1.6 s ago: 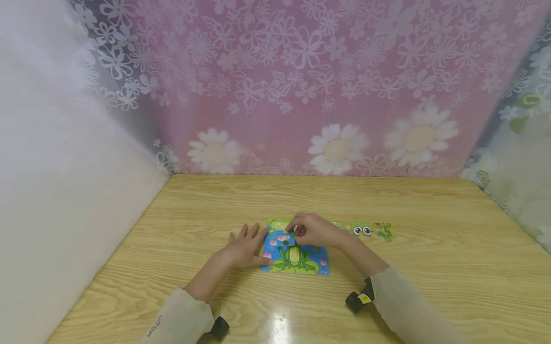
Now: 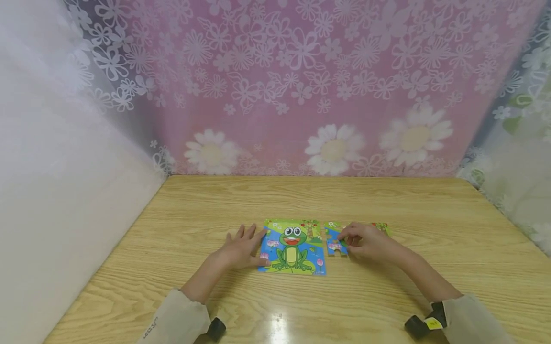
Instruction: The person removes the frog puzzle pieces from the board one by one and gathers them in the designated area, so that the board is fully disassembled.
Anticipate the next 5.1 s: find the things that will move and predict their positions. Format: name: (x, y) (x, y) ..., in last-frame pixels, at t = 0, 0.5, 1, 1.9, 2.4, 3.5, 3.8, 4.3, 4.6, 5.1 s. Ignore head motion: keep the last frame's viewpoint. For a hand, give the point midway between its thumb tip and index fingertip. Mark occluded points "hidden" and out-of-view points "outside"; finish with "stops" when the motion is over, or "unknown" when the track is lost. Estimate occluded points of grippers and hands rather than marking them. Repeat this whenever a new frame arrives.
right hand: (348, 244) (347, 246) (348, 246) (346, 245) (316, 240) (297, 244) (298, 243) (298, 239) (298, 239) (296, 244)

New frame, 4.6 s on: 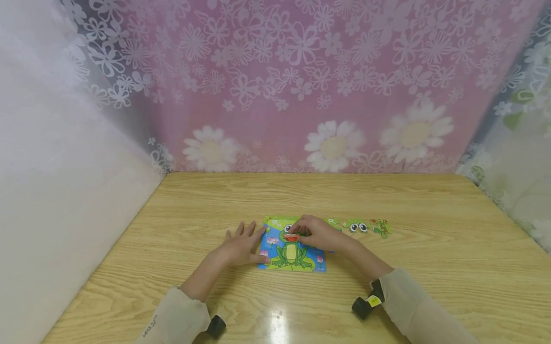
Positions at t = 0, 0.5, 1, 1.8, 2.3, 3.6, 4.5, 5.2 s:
frog mouth puzzle piece: (293, 240) (293, 238) (292, 238) (318, 232) (351, 235) (365, 246) (365, 246) (366, 251)
right hand: (298, 236) (296, 241) (296, 241) (324, 232) (357, 233) (370, 246) (370, 245) (347, 238)

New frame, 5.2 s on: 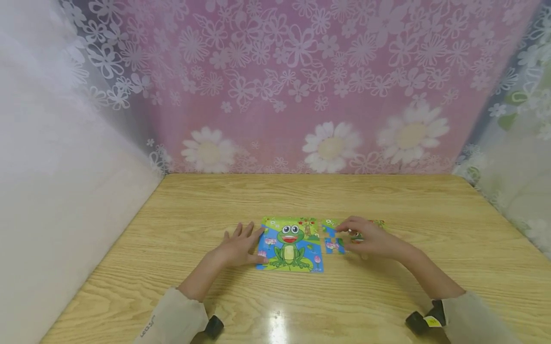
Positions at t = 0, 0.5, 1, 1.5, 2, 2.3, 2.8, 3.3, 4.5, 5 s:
blue and green pond puzzle piece: (312, 244) (312, 244) (311, 243) (312, 242) (311, 242) (311, 240) (331, 236) (363, 237) (386, 245) (386, 245)
right hand: (344, 238) (314, 240) (313, 241) (313, 241) (313, 240) (313, 240) (336, 235) (366, 235) (390, 244) (390, 246)

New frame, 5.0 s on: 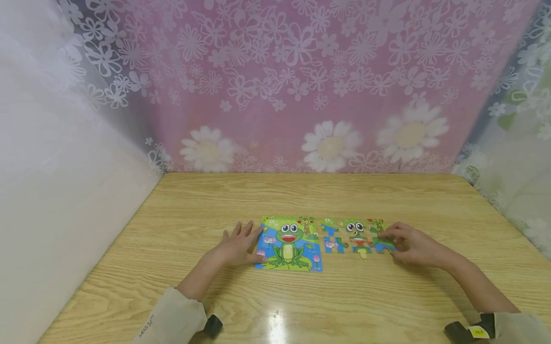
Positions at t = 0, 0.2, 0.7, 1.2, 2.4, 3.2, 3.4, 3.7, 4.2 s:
right hand: (389, 245) (389, 246) (389, 246) (389, 246) (312, 238) (277, 254) stops

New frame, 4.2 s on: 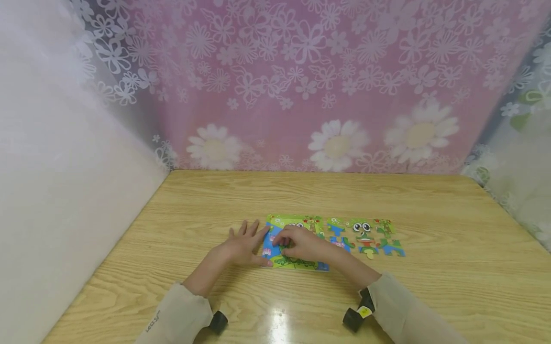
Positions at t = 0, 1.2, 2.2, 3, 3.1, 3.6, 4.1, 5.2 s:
corner puzzle piece with lotus and lily pad: (275, 258) (273, 251) (326, 253) (344, 268) stops
right hand: (283, 250) (284, 246) (333, 246) (351, 261) (351, 261) (351, 262) (343, 256) (301, 255)

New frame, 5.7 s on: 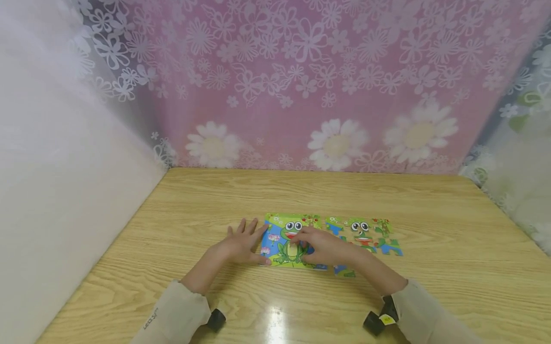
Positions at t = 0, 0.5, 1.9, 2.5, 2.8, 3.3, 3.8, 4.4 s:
frog belly puzzle piece: (292, 257) (292, 254) (293, 255) (294, 253) (306, 249) (341, 250) (366, 258) (375, 270)
right hand: (300, 251) (301, 251) (302, 253) (304, 249) (316, 246) (351, 247) (377, 254) (384, 267)

